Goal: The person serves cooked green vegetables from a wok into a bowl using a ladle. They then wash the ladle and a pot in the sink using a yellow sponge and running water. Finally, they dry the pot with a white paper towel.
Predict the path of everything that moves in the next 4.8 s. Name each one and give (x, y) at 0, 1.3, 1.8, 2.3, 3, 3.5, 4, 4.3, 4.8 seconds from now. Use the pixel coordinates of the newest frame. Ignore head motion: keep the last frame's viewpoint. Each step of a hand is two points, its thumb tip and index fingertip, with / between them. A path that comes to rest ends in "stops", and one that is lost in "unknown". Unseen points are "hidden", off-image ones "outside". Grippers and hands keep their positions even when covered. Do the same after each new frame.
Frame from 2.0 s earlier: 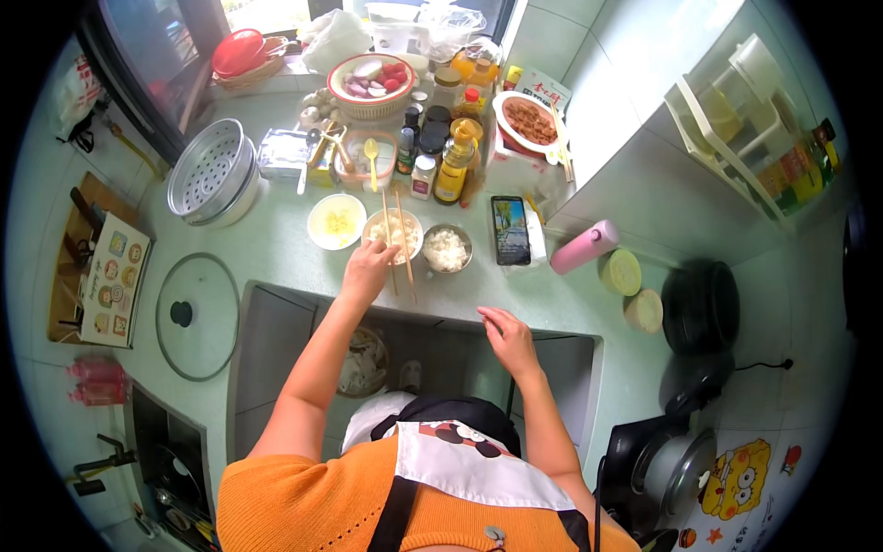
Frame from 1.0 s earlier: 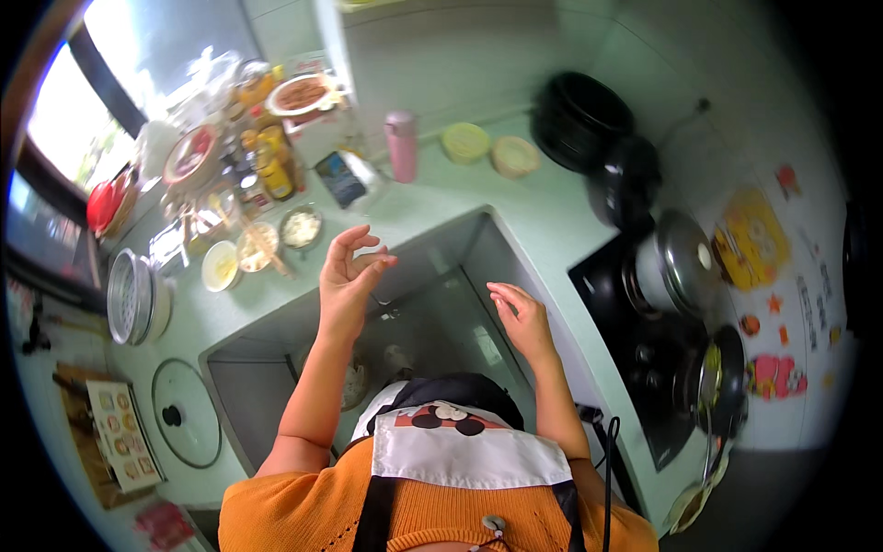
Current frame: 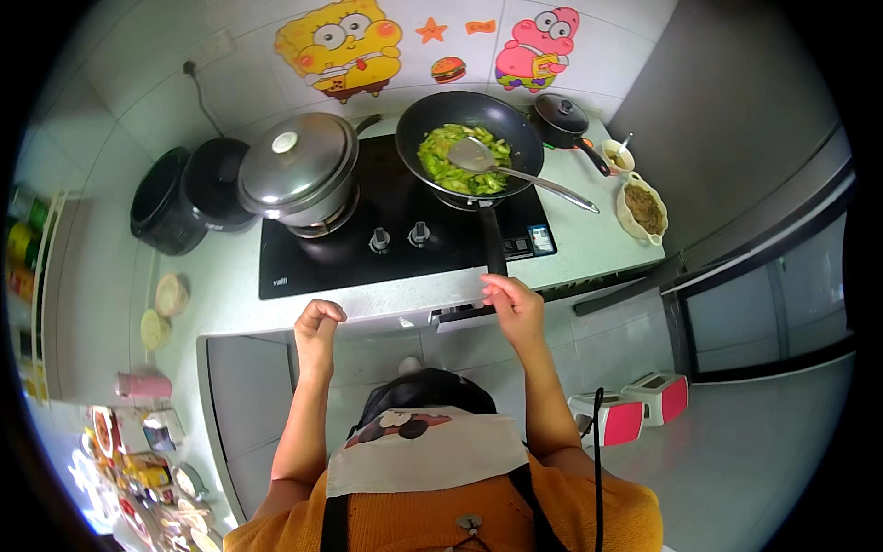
cream bowl with orange rim: hidden hidden hidden (580, 286) (575, 296) (573, 295) (575, 295) (578, 295) (582, 327)
pull-out dish rack drawer: (510, 305) (555, 300) (547, 323) (552, 349) (555, 370) stops
left hand: (335, 321)/(336, 319) (458, 331)/(470, 341) (464, 391)/(466, 390) (463, 413)/(469, 414) (487, 405)/(493, 405) (503, 396)/(509, 397) (506, 384)/(513, 386) (511, 373)/(515, 374) (503, 365)/(511, 371)
right hand: (499, 290)/(488, 277) (555, 301)/(548, 298) (562, 319)/(558, 315) (574, 332)/(570, 332) (578, 305)/(579, 313) (580, 304)/(582, 310) (581, 304)/(581, 306) (585, 304)/(583, 305) (605, 329)/(594, 328)

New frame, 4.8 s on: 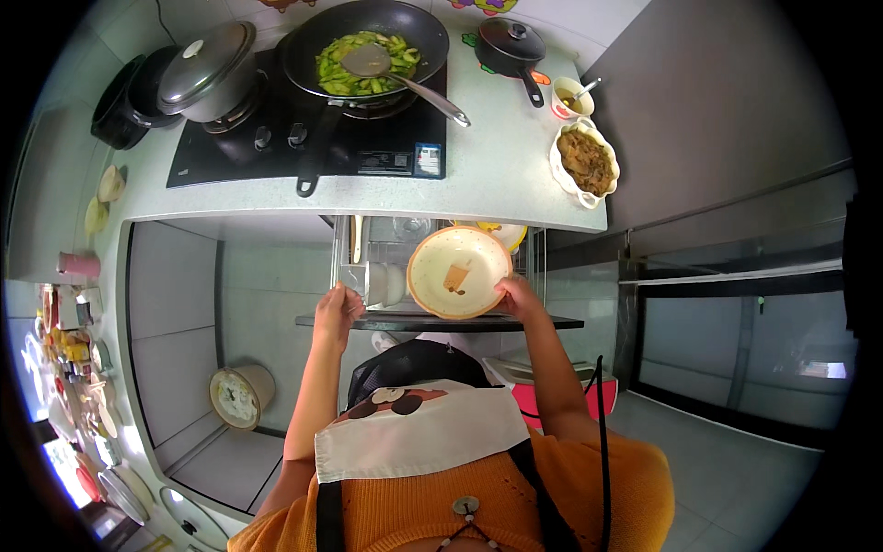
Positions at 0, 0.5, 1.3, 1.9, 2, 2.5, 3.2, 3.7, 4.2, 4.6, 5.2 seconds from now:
cream bowl with orange rim: (459, 272) (365, 283) (213, 490) (242, 549) (204, 521) (199, 244) (229, 126) (236, 115) (232, 107) (227, 119) (237, 120)
metal spatula: (407, 83) (407, 83) (407, 83) (407, 83) (407, 83) (407, 83) (390, 60) (417, 8) (428, 23) (378, 14) (431, 16)
left hand: (341, 284)/(350, 294) (321, 288)/(335, 279) (255, 499)/(247, 485) (279, 541)/(274, 538) (245, 523)/(240, 519) (193, 293)/(192, 274) (216, 187)/(214, 183) (218, 162)/(217, 160) (215, 150)/(216, 146) (210, 167)/(213, 163) (219, 167)/(220, 165)
right hand: (497, 285)/(488, 280) (436, 278)/(422, 272) (183, 419)/(195, 423) (214, 464)/(224, 462) (195, 426)/(207, 426) (424, 133)/(422, 155) (445, 75)/(441, 58) outside (465, 10)/(471, 3) (422, 13)/(418, 3) outside

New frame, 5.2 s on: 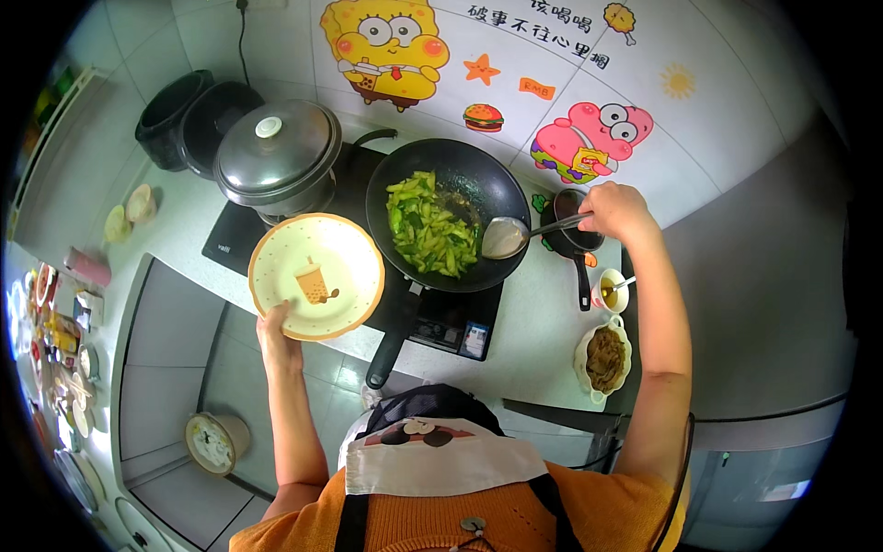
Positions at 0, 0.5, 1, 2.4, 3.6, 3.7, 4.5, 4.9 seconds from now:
cream bowl with orange rim: (316, 276) (314, 270) (339, 255) (400, 239) (308, 263) (309, 262) (357, 238) (397, 238)
metal spatula: (538, 230) (464, 232) (496, 243) (515, 208) (476, 249) (471, 246) (533, 237) (539, 228)
left hand: (284, 305)/(282, 287) (272, 290)/(273, 275) (293, 266)/(296, 253) (335, 245)/(350, 231) (250, 288)/(261, 272) (250, 286)/(260, 269) (294, 242)/(309, 229) (331, 236)/(348, 227)
right hand: (586, 228)/(590, 216) (507, 251)/(507, 241) (545, 273)/(544, 260) (620, 265)/(615, 249) (529, 267)/(526, 252) (518, 268)/(517, 253) (585, 279)/(587, 261) (616, 281)/(615, 254)

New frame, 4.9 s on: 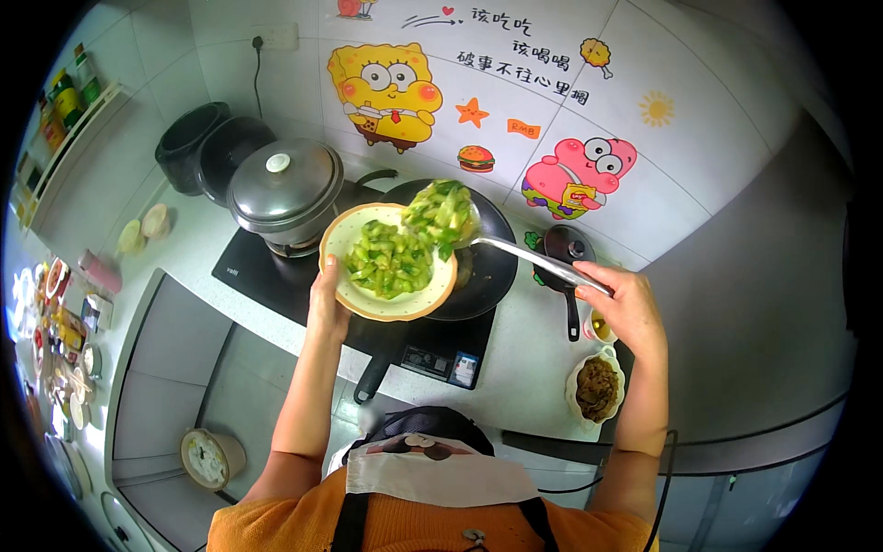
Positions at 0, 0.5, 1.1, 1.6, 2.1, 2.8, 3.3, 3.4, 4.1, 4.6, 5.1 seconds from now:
cream bowl with orange rim: (388, 262) (392, 268) (359, 274) (318, 281) (321, 276) (365, 269) (381, 275) (381, 274) (381, 270) (341, 283) (303, 297)
metal spatula: (508, 247) (490, 245) (518, 243) (504, 260) (454, 264) (506, 239) (461, 254) (461, 246) (467, 232) (503, 243) (473, 276)
left hand: (329, 257)/(346, 252) (332, 262)/(351, 255) (300, 275)/(314, 264) (264, 291)/(276, 282) (267, 285)/(276, 275) (308, 267)/(326, 259) (322, 267)/(343, 260) (321, 268)/(342, 261) (320, 268)/(337, 259) (281, 291)/(294, 278) (249, 312)/(258, 297)
right hand: (582, 291)/(579, 266) (585, 302)/(575, 278) (582, 275)/(579, 260) (545, 273)/(544, 262) (496, 288)/(495, 274) (582, 280)/(577, 258) (561, 293)/(552, 267) (568, 291)/(554, 266) (588, 290)/(565, 271) (572, 270)/(566, 253) (526, 281)/(519, 269)

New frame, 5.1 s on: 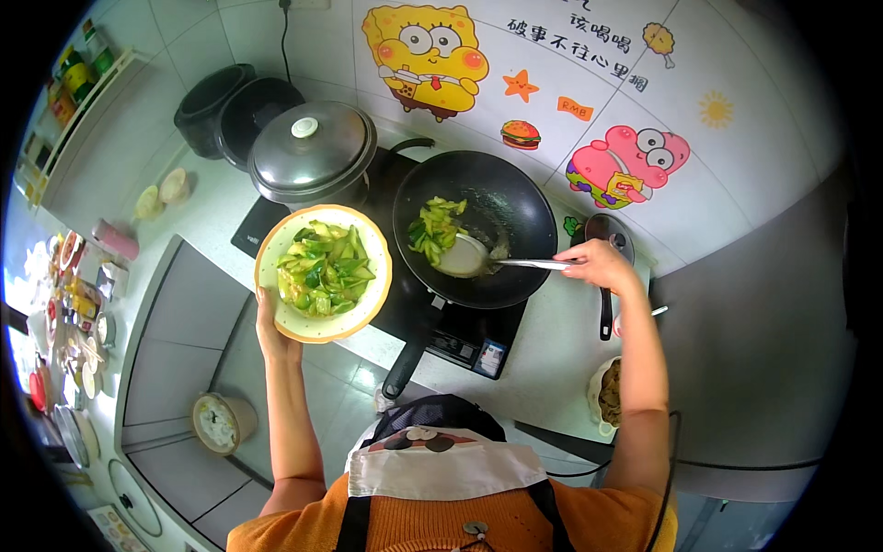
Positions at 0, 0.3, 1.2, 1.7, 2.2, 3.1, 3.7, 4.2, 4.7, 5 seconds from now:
cream bowl with orange rim: (323, 273) (328, 261) (392, 251) (399, 262) (446, 320) (521, 356) (529, 340) stops
metal spatula: (510, 262) (485, 232) (515, 232) (511, 244) (567, 252) (579, 306) (570, 300) (546, 279) (526, 272) (540, 294)
black wok with long handle: (475, 229) (475, 229) (475, 229) (475, 229) (475, 229) (475, 229) (475, 229) (475, 229) (488, 242) (489, 253)
left hand: (263, 288)/(275, 270) (267, 272)/(279, 256) (324, 243)/(348, 235) (326, 252)/(348, 239) (363, 316)/(393, 296) (489, 353)/(489, 350) (496, 346)/(495, 346) (390, 324)/(398, 326) (445, 328)/(439, 343) (443, 351)/(429, 357)
right hand: (566, 274)/(560, 260) (528, 266)/(529, 251) (605, 308)/(606, 279) (625, 356)/(618, 337) (615, 328)/(615, 303) (609, 363)/(612, 340) (600, 358)/(603, 335) (575, 344)/(579, 323) (536, 341)/(545, 327) (540, 362)/(546, 353)

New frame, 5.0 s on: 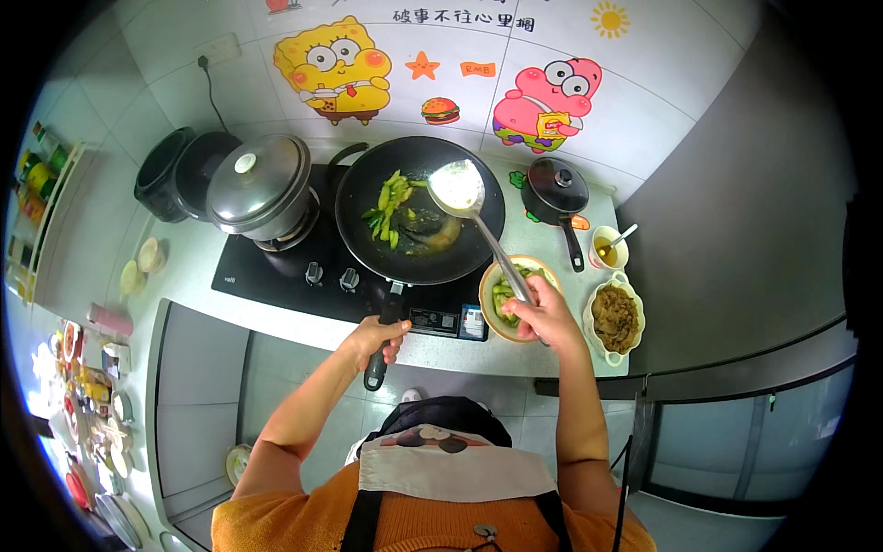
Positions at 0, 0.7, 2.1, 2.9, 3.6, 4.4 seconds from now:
metal spatula: (486, 232) (495, 242) (577, 261) (580, 301) (575, 281) (577, 310)
black wok with long handle: (419, 210) (478, 241) (500, 234) (503, 233) (517, 232) (516, 236)
left hand: (409, 323)/(399, 334) (463, 376)/(449, 384) (488, 372)/(475, 385) (479, 371)/(463, 377) (481, 367)/(461, 363) (475, 367)/(456, 365)
right hand: (515, 302)/(521, 293) (539, 291)/(535, 264) (614, 309)/(612, 291) (617, 335)/(614, 319) (609, 328)/(607, 310) (624, 346)/(620, 329)

